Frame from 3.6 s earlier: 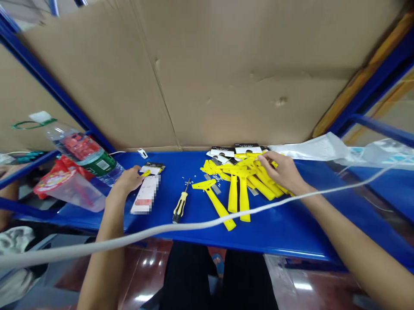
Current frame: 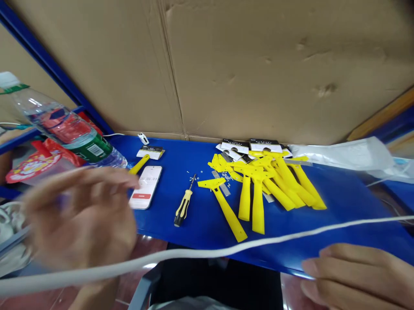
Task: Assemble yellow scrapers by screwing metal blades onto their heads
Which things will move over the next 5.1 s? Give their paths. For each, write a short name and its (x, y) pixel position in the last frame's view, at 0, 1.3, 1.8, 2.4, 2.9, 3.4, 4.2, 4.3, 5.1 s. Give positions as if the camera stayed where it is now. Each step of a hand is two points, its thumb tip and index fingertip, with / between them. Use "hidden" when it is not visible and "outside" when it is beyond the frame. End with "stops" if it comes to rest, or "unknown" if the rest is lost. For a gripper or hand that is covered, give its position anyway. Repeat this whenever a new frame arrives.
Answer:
yellow scraper handle: (224, 206) (226, 179) (208, 153) (204, 158) (205, 164) (207, 172) (209, 178) (209, 179) (197, 164)
metal scraper blade: (224, 189) (224, 189) (224, 189) (220, 182) (227, 150) (242, 123) (222, 146) (221, 148) (200, 134)

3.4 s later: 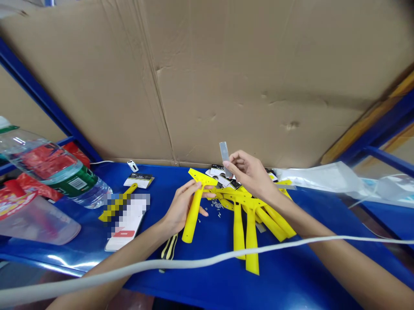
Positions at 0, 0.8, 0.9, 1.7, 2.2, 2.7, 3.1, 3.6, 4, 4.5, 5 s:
yellow scraper handle: (195, 205) (198, 213) (196, 214) (184, 200) (188, 208) (189, 213) (190, 216) (193, 222) (196, 224) (199, 225) (201, 225)
metal scraper blade: (225, 158) (208, 178) (207, 181) (187, 168) (194, 173) (203, 179) (206, 182) (213, 190) (205, 184) hidden hidden
yellow clamp plate: hidden hidden hidden (209, 192) (208, 191) (236, 156) (232, 162) (225, 172) (217, 195) stops
left hand: (204, 182)/(206, 183) (209, 188)/(214, 188) (210, 187)/(214, 189) (187, 168)/(192, 178) (194, 172)/(197, 183) (203, 178)/(205, 186) (206, 182)/(209, 189) (211, 188)/(216, 196) (214, 192)/(218, 200) (216, 197)/(218, 199) (219, 197)/(220, 200)
right hand: (223, 164)/(229, 166) (211, 184)/(214, 187) (211, 188)/(214, 188) (215, 189)/(208, 186) (215, 192)/(208, 191) (238, 150)/(239, 149) (232, 161)/(241, 146) (224, 169)/(221, 155) (211, 188)/(206, 181) (211, 189)/(210, 185) (208, 193)/(214, 191)

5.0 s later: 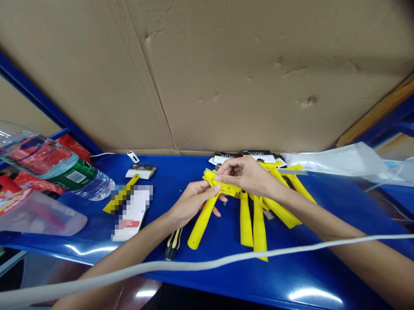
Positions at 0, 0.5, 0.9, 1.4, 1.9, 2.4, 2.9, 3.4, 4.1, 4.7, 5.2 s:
yellow scraper handle: (206, 213) (206, 212) (207, 209) (208, 210) (207, 209) (208, 211) (209, 213) (205, 204) (192, 183) (194, 192) (199, 202)
metal scraper blade: hidden hidden (224, 174) (225, 174) (225, 177) (222, 177) (221, 177) (223, 174) (198, 151) (199, 160) (210, 169)
yellow clamp plate: (223, 184) (221, 184) (220, 182) (222, 183) (221, 183) (220, 182) (220, 184) (221, 180) (197, 157) (198, 166) (209, 175)
left hand: (225, 186)/(226, 189) (222, 185)/(226, 189) (222, 183)/(226, 184) (221, 185)/(228, 187) (221, 185)/(227, 187) (221, 185)/(227, 185) (222, 186)/(227, 187) (219, 183)/(222, 175) (197, 158)/(197, 160) (198, 169)/(198, 171) (210, 177)/(206, 178)
right hand: (213, 182)/(219, 180) (214, 181)/(218, 180) (219, 170)/(221, 171) (218, 170)/(219, 171) (217, 174)/(219, 178) (216, 175)/(216, 177) (215, 176)/(216, 178) (216, 176)/(216, 173) (216, 200)/(212, 199) (215, 185)/(217, 188) (224, 160)/(220, 163)

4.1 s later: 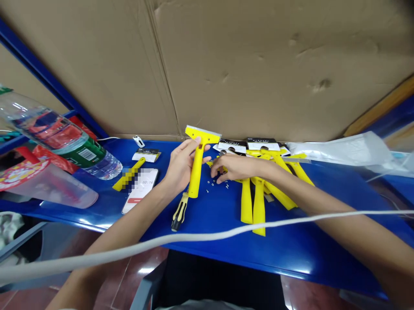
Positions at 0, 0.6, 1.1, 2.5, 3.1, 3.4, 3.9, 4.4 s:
yellow scraper handle: (197, 163) (198, 172) (203, 180) (201, 180) (200, 180) (200, 181) (197, 174) (196, 173)
metal scraper blade: (204, 131) (204, 142) (215, 150) (210, 148) (209, 149) (209, 148) (203, 141) (202, 141)
yellow clamp plate: (202, 137) (203, 148) (213, 156) (208, 154) (209, 155) (209, 154) (202, 148) (201, 147)
left hand: (203, 138)/(203, 140) (203, 150)/(203, 153) (215, 157)/(210, 159) (212, 157)/(209, 159) (210, 156)/(207, 158) (211, 156)/(208, 158) (202, 150)/(200, 152) (202, 149)/(198, 152)
right hand: (219, 182)/(214, 181) (219, 166)/(220, 169) (230, 137)/(226, 140) (213, 162)/(217, 152) (216, 157)/(213, 152) (214, 162)/(212, 155) (215, 147)/(215, 149) (213, 185)/(213, 187)

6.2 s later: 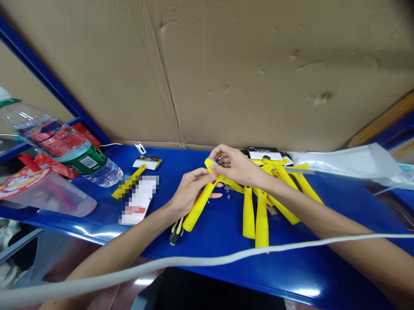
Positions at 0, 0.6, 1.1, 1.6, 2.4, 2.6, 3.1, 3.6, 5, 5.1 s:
yellow scraper handle: (202, 198) (202, 194) (214, 173) (195, 180) (184, 175) (184, 176) (186, 175) (192, 178) (193, 183) (194, 184)
metal scraper blade: hidden hidden hidden hidden (198, 138) (199, 139) (199, 142) (208, 147) stops
left hand: (218, 175)/(217, 174) (219, 174)/(207, 164) (218, 187)/(229, 179) (205, 167)/(203, 148) (191, 160)/(186, 145) (192, 161)/(187, 148) (194, 157)/(191, 147) (201, 163)/(198, 152) (204, 167)/(200, 155) (204, 168)/(201, 156)
right hand: (210, 167)/(211, 160) (215, 167)/(213, 161) (218, 164)/(217, 156) (225, 131)/(219, 142) (210, 208)/(206, 206) (210, 201)/(209, 209) (211, 175)/(212, 180) (230, 144)/(229, 145) (215, 163)/(220, 158) (215, 166)/(220, 159)

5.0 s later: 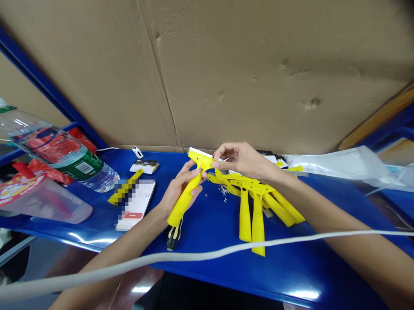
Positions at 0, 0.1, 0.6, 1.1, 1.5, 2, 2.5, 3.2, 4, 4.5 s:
yellow scraper handle: (190, 187) (190, 188) (178, 178) (167, 172) (176, 172) (196, 186) (197, 189) (199, 195) (200, 196) (197, 194)
metal scraper blade: (203, 153) (204, 154) (191, 142) (176, 134) (186, 140) (208, 155) (209, 157) (212, 162) (212, 166) (209, 164)
black and yellow screwdriver: (174, 232) (174, 232) (174, 232) (173, 224) hidden (274, 101) (239, 130) (240, 137) (226, 130) (235, 139)
left hand: (200, 171)/(197, 159) (201, 172)/(197, 160) (185, 161)/(182, 147) (171, 155)/(166, 141) (181, 154)/(178, 146) (204, 167)/(199, 161) (208, 171)/(203, 165) (211, 175)/(206, 168) (209, 177)/(206, 172) (208, 175)/(203, 170)
right hand: (211, 168)/(216, 163) (211, 170)/(216, 163) (214, 146)/(219, 145) (172, 235)/(166, 234) (220, 176)/(192, 157) (254, 131)/(271, 74) (236, 147)/(236, 101) (228, 155)/(230, 122) (229, 154)/(224, 124) (228, 155)/(226, 127)

